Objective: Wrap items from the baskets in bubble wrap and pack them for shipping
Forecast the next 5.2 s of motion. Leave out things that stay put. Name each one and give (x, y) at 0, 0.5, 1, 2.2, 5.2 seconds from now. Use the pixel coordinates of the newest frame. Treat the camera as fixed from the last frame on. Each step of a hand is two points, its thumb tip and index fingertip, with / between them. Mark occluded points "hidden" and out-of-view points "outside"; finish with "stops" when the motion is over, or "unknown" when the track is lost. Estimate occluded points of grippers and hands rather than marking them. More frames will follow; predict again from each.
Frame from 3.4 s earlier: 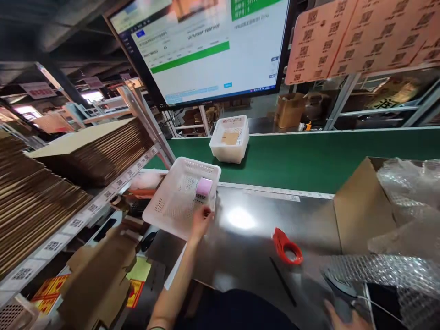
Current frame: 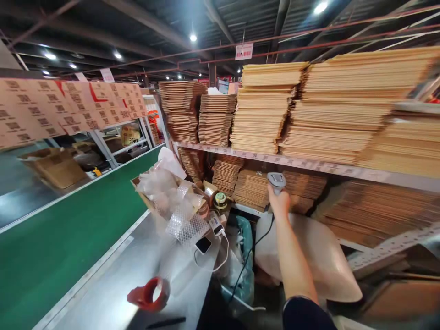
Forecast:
gray barcode scanner: (276, 182) (231, 220) (186, 257) hidden (184, 255)

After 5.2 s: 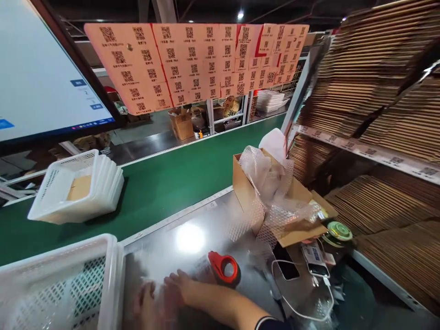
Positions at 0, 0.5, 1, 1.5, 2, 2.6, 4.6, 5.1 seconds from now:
small purple box: hidden (177, 269) (167, 273) (157, 278) (160, 278) (163, 275) (159, 279) (158, 292)
white paper slip: hidden hidden (184, 279) (175, 294) (165, 312) stops
clear bubble wrap sheet: hidden hidden outside outside outside outside (181, 303) (176, 322)

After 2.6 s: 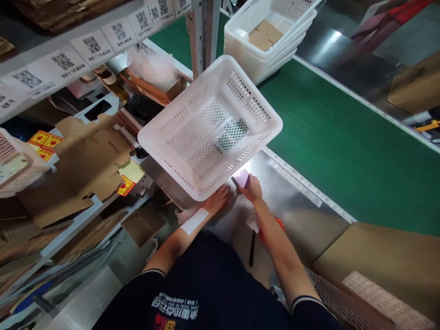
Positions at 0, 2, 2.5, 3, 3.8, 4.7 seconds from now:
small purple box: (241, 180) (243, 182) (238, 186) (232, 189) (226, 198) (225, 190)
clear bubble wrap sheet: (225, 214) (237, 205) (230, 208) (222, 211) (219, 215) (219, 210)

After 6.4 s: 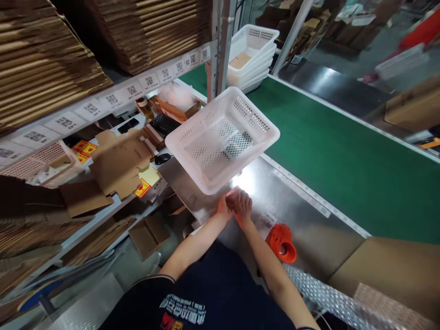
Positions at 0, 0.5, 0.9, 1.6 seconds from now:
small purple box: (234, 199) (232, 203) (227, 206) (250, 195)
clear bubble wrap sheet: (227, 217) (223, 222) (219, 225) (228, 232)
right hand: (236, 200)/(237, 192) (234, 203)/(231, 198) (223, 207)/(228, 201) (249, 200)/(254, 195)

